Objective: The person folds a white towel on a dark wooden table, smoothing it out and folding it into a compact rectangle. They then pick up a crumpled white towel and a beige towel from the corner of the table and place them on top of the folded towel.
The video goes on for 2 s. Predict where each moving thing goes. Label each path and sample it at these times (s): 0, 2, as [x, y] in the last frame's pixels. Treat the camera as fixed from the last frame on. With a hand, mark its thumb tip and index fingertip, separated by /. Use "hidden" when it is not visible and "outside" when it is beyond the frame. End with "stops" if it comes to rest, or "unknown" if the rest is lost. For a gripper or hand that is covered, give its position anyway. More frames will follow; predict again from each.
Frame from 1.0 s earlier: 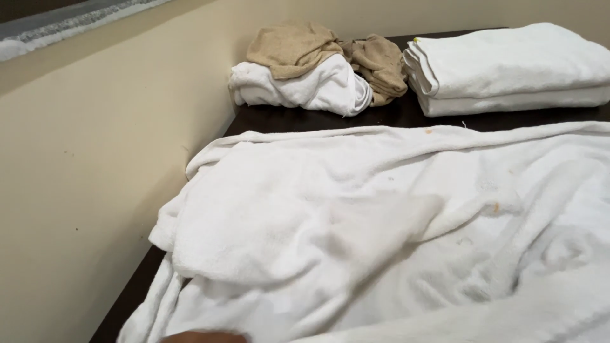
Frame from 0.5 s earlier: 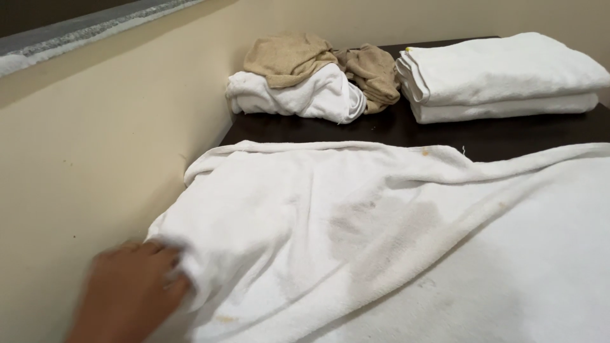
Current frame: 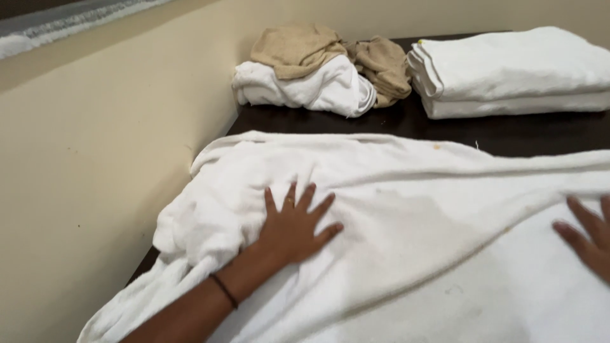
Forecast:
large stained white towel: [381, 243] [361, 225]
left hand: [342, 229]/[333, 198] [221, 182]/[220, 166]
right hand: [552, 225]/[574, 205] [572, 193]/[568, 171]

